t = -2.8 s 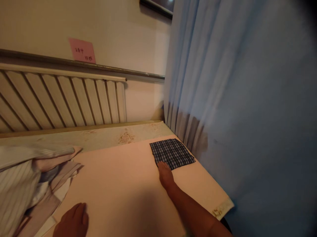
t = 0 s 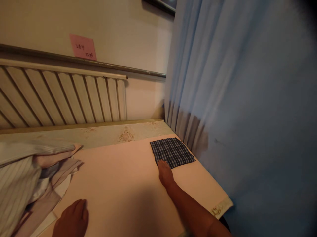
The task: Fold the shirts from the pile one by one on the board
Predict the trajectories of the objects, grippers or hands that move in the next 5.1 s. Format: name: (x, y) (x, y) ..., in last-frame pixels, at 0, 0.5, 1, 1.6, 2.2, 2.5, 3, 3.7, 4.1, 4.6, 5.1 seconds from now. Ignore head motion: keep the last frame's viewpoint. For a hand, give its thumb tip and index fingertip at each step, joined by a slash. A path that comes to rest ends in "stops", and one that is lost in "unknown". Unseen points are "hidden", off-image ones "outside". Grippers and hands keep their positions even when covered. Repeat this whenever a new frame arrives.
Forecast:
right hand: (162, 168)/(157, 162) (161, 169)/(157, 162) (158, 174)/(155, 167) (158, 175)/(155, 169) stops

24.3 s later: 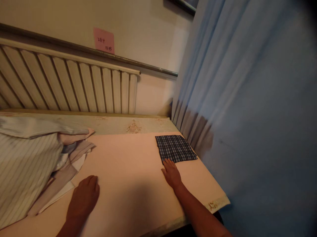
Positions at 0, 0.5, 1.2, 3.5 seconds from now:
right hand: (164, 169)/(163, 161) (164, 169)/(163, 161) (164, 168)/(163, 162) (184, 162)/(186, 157)

